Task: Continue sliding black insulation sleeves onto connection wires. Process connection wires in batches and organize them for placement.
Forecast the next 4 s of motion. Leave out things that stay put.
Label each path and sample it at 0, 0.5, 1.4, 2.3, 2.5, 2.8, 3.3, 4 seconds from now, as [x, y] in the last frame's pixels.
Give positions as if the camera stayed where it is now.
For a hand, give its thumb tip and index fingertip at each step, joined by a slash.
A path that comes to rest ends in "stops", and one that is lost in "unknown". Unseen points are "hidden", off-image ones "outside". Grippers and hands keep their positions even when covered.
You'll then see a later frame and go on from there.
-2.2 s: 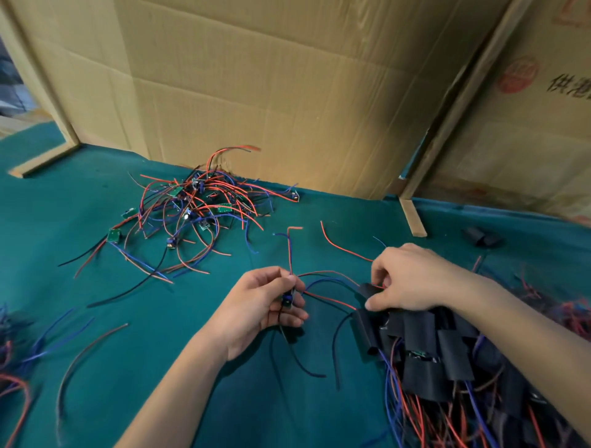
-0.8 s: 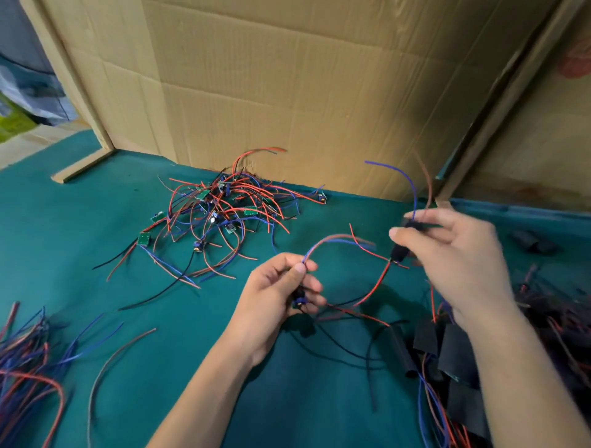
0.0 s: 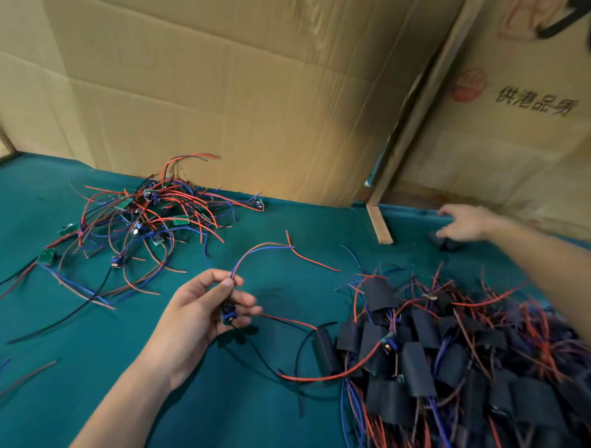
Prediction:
small circuit board with wires: [228, 313] [227, 315] [225, 310] [214, 314] [208, 305] [202, 306] [208, 303] [207, 306]
black insulation sleeve: hidden hidden [405, 237] [232, 287] [230, 291] [238, 280] [217, 279] [294, 244]
left hand: [231, 281]/[240, 284] [231, 281]/[240, 285] [226, 280]/[234, 280] [223, 280]/[219, 279] [210, 274]/[217, 279] [200, 275]/[209, 276] [214, 275]/[219, 282] [211, 277]/[219, 275]
right hand: [437, 235]/[442, 217] [423, 244]/[429, 237] [397, 247]/[396, 243] [223, 287]/[231, 246] [217, 294]/[214, 274] [227, 290]/[239, 274] [205, 298]/[226, 281] [295, 245]/[308, 244]

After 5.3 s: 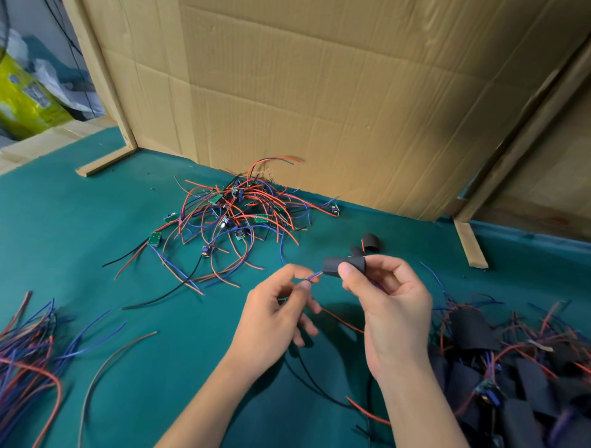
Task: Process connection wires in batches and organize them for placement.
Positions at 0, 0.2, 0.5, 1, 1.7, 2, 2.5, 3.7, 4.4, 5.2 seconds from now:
small circuit board with wires: [285, 303] [285, 303] [295, 300] [315, 287] [322, 294] [325, 289] [321, 284] [328, 292] [475, 335] hidden
black insulation sleeve: [344, 266] [332, 270] [339, 270] [366, 265] [340, 270] [344, 268] [344, 267] [332, 285] [475, 331] [475, 331]
left hand: [306, 281]/[318, 284] [304, 287]/[315, 280] [300, 315]/[317, 273] [316, 298]/[318, 285] [321, 302]/[319, 281] [325, 300]/[323, 284] [315, 288]/[324, 278] [330, 306]/[336, 283] [320, 307]/[327, 291] [315, 318]/[329, 299]
right hand: [342, 270]/[361, 262] [329, 274]/[357, 257] [337, 274]/[360, 262] [364, 265]/[387, 259] [338, 264]/[366, 250] [346, 261]/[349, 257] [352, 264]/[351, 253] [335, 265]/[335, 258] [491, 329]/[498, 313] [236, 240]/[240, 223]

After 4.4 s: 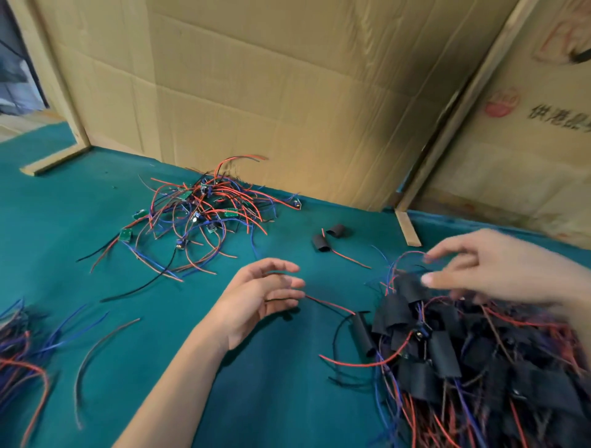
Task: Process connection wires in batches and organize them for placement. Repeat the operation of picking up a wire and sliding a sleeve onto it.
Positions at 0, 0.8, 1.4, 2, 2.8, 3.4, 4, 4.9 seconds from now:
black insulation sleeve: [320, 243] [320, 243] [320, 243] [321, 245] [321, 249] [314, 260] [322, 248] [292, 275]
small circuit board with wires: hidden [214, 224] [252, 196] [246, 259] [268, 290] [261, 316] [261, 337] [258, 331]
left hand: [293, 283]/[298, 270] [289, 293]/[300, 275] [280, 279]/[286, 270] [247, 234]/[275, 246] [272, 252]/[292, 258] [274, 253]/[295, 262] [302, 291]/[320, 293] [284, 291]/[303, 266]
right hand: [421, 281]/[425, 271] [209, 233]/[212, 218] [248, 199]/[251, 199] [245, 269]/[253, 266] [310, 234]/[317, 232] [313, 245]/[322, 253] [328, 236]/[335, 251] [288, 262]/[303, 239]

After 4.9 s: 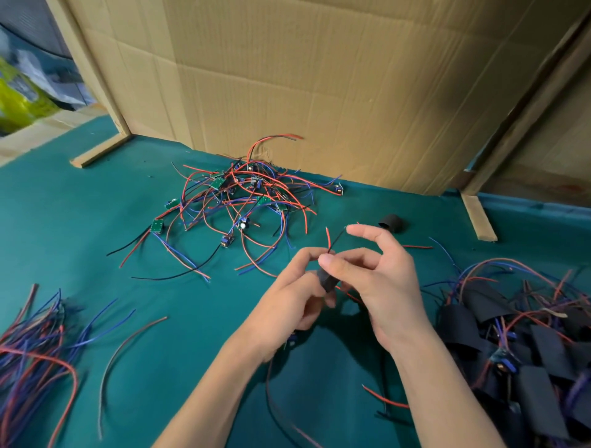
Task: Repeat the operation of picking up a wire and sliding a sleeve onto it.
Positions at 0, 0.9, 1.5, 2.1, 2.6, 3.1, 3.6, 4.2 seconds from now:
black insulation sleeve: [328, 277] [322, 284] [331, 286] [339, 293] [308, 269] [295, 250] [297, 251] [300, 255]
small circuit board with wires: [288, 341] [301, 318] [315, 305] [330, 304] [305, 278] [313, 262] [318, 255] [307, 262]
left hand: [318, 296]/[341, 265] [339, 283]/[354, 262] [337, 268]/[361, 272] [344, 274]/[363, 302] [305, 240]/[325, 262] [298, 243]/[297, 245] [303, 246]/[302, 255] [307, 252]/[308, 262]
right hand: [322, 262]/[342, 232] [344, 245]/[345, 243] [368, 231]/[370, 232] [368, 230]/[368, 236] [303, 298]/[303, 260] [328, 262]/[321, 270] [324, 265]/[327, 263] [313, 269]/[315, 268]

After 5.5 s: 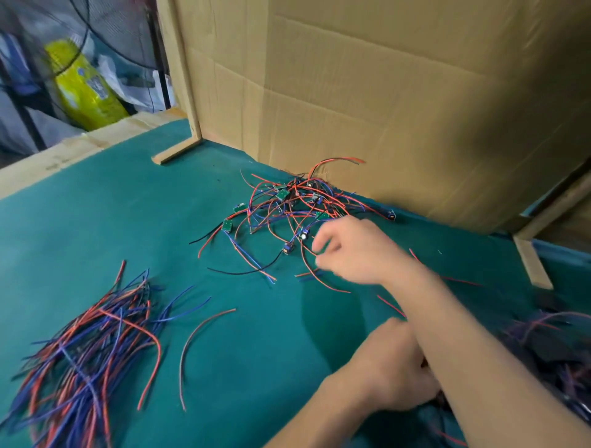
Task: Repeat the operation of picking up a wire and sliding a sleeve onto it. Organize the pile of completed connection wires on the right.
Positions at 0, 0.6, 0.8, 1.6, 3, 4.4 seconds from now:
black insulation sleeve: hidden hidden hidden hidden [478, 289] [396, 311]
small circuit board with wires: [304, 234] hidden hidden [380, 293] [375, 342] [378, 341]

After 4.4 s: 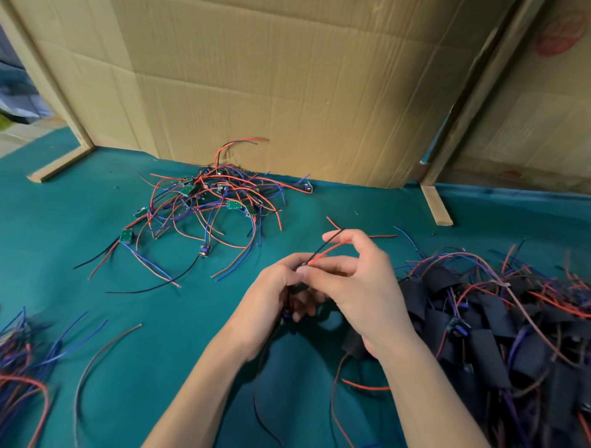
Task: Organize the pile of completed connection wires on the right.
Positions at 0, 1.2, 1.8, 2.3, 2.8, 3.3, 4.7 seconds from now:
black insulation sleeve: [299, 282] [315, 294] [330, 296] [310, 285] [317, 287] [322, 289] [323, 285]
small circuit board with wires: [286, 315] [304, 305] [327, 299] [308, 288] [316, 289] [322, 289] [325, 274]
left hand: [303, 284]/[333, 271] [319, 282]/[349, 302] [327, 295]/[358, 295] [314, 277]/[333, 268] [318, 276]/[338, 282] [322, 280]/[330, 277] [318, 281]/[331, 259]
right hand: [298, 271]/[321, 242] [356, 236]/[382, 233] [373, 233]/[400, 233] [310, 258]/[307, 256] [326, 248]/[323, 249] [325, 247]/[322, 257] [336, 269]/[337, 264]

